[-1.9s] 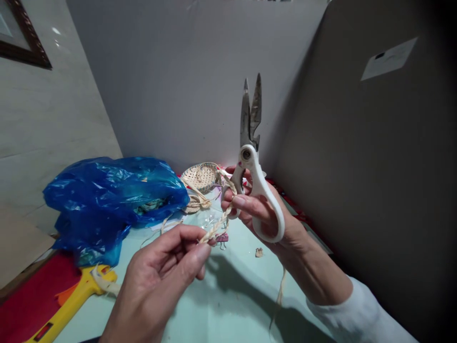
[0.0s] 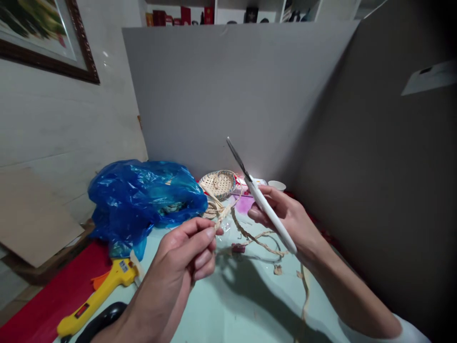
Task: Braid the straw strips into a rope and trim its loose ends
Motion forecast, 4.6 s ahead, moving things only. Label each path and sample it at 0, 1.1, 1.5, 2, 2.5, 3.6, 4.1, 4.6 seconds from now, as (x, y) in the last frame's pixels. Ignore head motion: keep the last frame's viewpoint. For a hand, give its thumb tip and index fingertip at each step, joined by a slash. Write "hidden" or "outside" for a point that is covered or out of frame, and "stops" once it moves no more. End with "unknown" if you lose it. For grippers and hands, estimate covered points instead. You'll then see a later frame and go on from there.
white-handled scissors: (256, 192) (237, 211) (257, 192) (239, 219) (243, 218) (248, 191) (275, 175) (287, 171)
braided straw rope: (226, 213) (204, 211) (218, 209) (204, 259) (208, 258) (229, 222) (239, 225) (251, 233)
left hand: (218, 227)/(218, 231) (205, 216)/(209, 210) (207, 220)/(209, 208) (203, 221)/(202, 218) (204, 222)/(204, 239) (225, 233)/(224, 240) (232, 232)/(237, 255) (251, 253)/(234, 262)
right hand: (245, 213)/(247, 193) (264, 220)/(242, 202) (248, 210)/(244, 193) (261, 226)/(243, 200) (268, 219)/(248, 200) (238, 215)/(236, 205) (256, 201)/(255, 187) (263, 202)/(262, 179)

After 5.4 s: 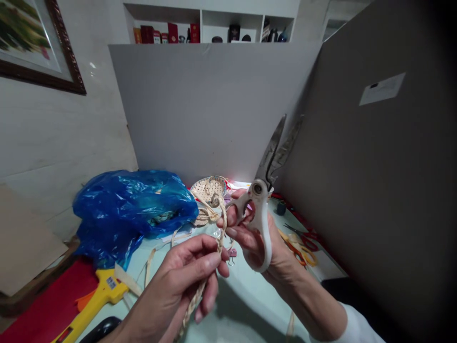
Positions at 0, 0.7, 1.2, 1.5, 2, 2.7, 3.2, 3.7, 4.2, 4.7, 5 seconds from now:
white-handled scissors: (259, 191) (222, 222) (220, 221) (220, 221) (222, 221) (240, 198) (250, 185) (263, 178) (256, 180) (235, 204) (230, 207)
braided straw rope: (221, 238) (187, 218) (185, 214) (184, 214) (183, 222) (199, 215) (220, 225) (224, 228) (228, 229) (217, 231) (193, 219)
left hand: (222, 249)/(224, 253) (182, 228)/(189, 221) (180, 224)/(182, 214) (180, 223)/(181, 213) (185, 221)/(183, 222) (190, 224)/(189, 217) (208, 240)/(210, 234) (206, 244)/(210, 232) (215, 247)/(217, 248) (210, 240)/(214, 247) (192, 222)/(196, 226)
right hand: (228, 232)/(236, 196) (246, 241)/(227, 215) (246, 238)/(225, 209) (243, 229)/(227, 208) (245, 227)/(229, 209) (234, 220)/(232, 207) (236, 207)/(239, 209) (240, 204)/(244, 191) (236, 206)/(243, 192) (231, 218)/(231, 207) (242, 227)/(231, 203)

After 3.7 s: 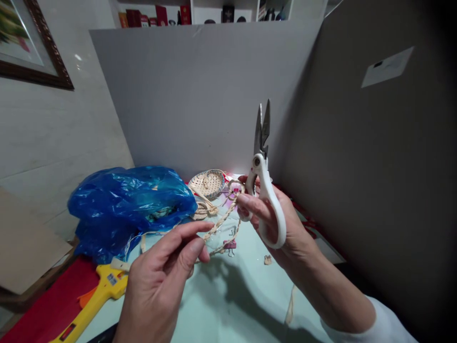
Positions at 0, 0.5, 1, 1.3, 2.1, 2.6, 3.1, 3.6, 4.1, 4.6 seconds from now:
white-handled scissors: (260, 169) (253, 171) (233, 197) (228, 199) (220, 213) (223, 212) (223, 213) (226, 205) (243, 187) (255, 179)
braided straw rope: (221, 221) (226, 223) (215, 225) (189, 214) (180, 220) (185, 217) (179, 213) (191, 213) (209, 217) (219, 220)
left hand: (203, 238)/(208, 226) (213, 241)/(215, 242) (208, 235)/(212, 241) (188, 217)/(192, 221) (185, 219)/(191, 235) (187, 221)/(191, 226) (184, 217)/(188, 223) (189, 221)/(193, 215) (200, 226)/(202, 231) (211, 232)/(209, 240)
right hand: (237, 196)/(242, 183) (233, 198)/(240, 183) (229, 211)/(230, 200) (241, 219)/(228, 196) (249, 225)/(225, 198) (247, 218)/(229, 203) (249, 224)/(228, 201) (242, 211)/(231, 199) (229, 212)/(231, 193) (242, 214)/(244, 190)

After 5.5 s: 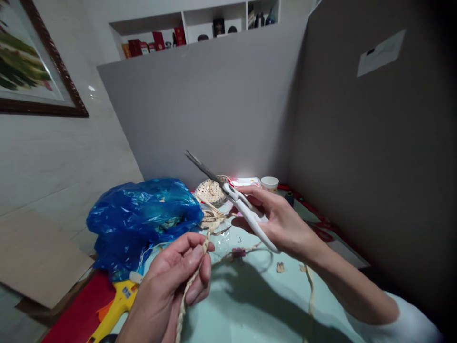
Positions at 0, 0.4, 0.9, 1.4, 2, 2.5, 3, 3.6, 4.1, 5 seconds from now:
white-handled scissors: (232, 195) (219, 225) (224, 228) (241, 192) (265, 164) (247, 193) (220, 223) (227, 220) (222, 223) (227, 225)
braided straw rope: (209, 234) (183, 230) (181, 247) (193, 223) (241, 237) (208, 222) (175, 213) (182, 211) (180, 213) (182, 215)
left hand: (208, 246)/(210, 249) (186, 236)/(181, 226) (188, 234)/(185, 234) (188, 229)/(192, 231) (231, 262)/(227, 263) (205, 244)/(207, 244) (183, 231)/(181, 228) (189, 235)/(192, 229) (185, 234)/(189, 235) (189, 233)/(192, 247)
right hand: (234, 222)/(230, 199) (252, 238)/(225, 214) (256, 230)/(225, 212) (232, 212)/(233, 212) (249, 198)/(249, 177) (241, 207)/(242, 196) (249, 237)/(222, 216) (255, 228)/(226, 207) (248, 225)/(223, 206) (253, 228)/(227, 214)

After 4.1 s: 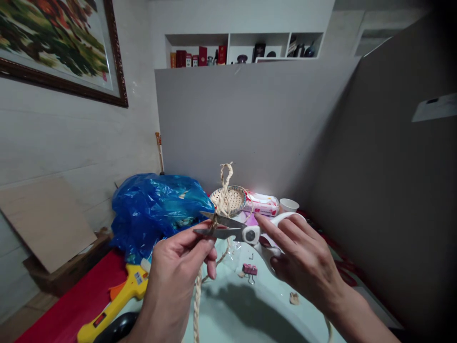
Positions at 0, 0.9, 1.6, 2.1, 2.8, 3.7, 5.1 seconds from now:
white-handled scissors: (250, 234) (251, 237) (275, 207) (288, 199) (252, 239) (251, 230) (302, 197)
braided straw rope: (216, 214) (219, 217) (243, 227) (257, 243) (221, 228) (221, 227) (258, 239)
left hand: (220, 236)/(222, 237) (224, 236)/(225, 250) (233, 241)/(233, 240) (253, 260)/(248, 254) (224, 239)/(223, 231) (224, 233)/(220, 231) (242, 248)/(238, 244)
right hand: (276, 242)/(256, 218) (277, 248)/(255, 226) (262, 223)/(260, 217) (269, 219)/(274, 220) (280, 255)/(258, 227) (264, 243)/(254, 232) (272, 220)/(281, 202)

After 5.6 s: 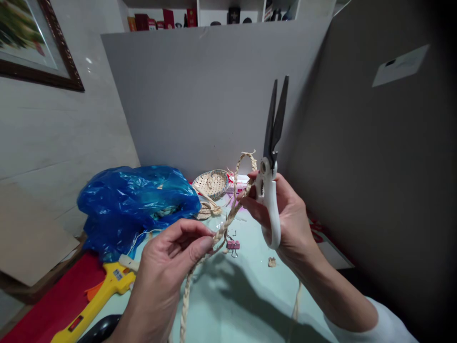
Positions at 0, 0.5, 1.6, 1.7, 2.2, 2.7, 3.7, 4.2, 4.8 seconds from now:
white-handled scissors: (268, 170) (267, 171) (269, 174) (268, 176) (274, 174) (245, 192) (226, 217) (227, 216) (249, 194)
braided straw rope: (228, 221) (225, 219) (219, 228) (217, 230) (222, 222) (204, 217) (175, 218) (176, 215) (192, 209)
left hand: (217, 232)/(211, 232) (204, 226)/(203, 235) (195, 229)/(191, 238) (189, 228)/(187, 238) (198, 229)/(187, 215) (189, 229)/(176, 228) (175, 217)/(146, 214) (177, 217)/(150, 212) (178, 216)/(150, 213)
right hand: (240, 197)/(251, 178) (242, 198)/(250, 177) (244, 210)/(249, 183) (245, 212)/(247, 185) (246, 202)/(254, 180) (242, 219)/(239, 190) (258, 220)/(231, 204) (261, 221)/(229, 203) (243, 209)/(237, 195)

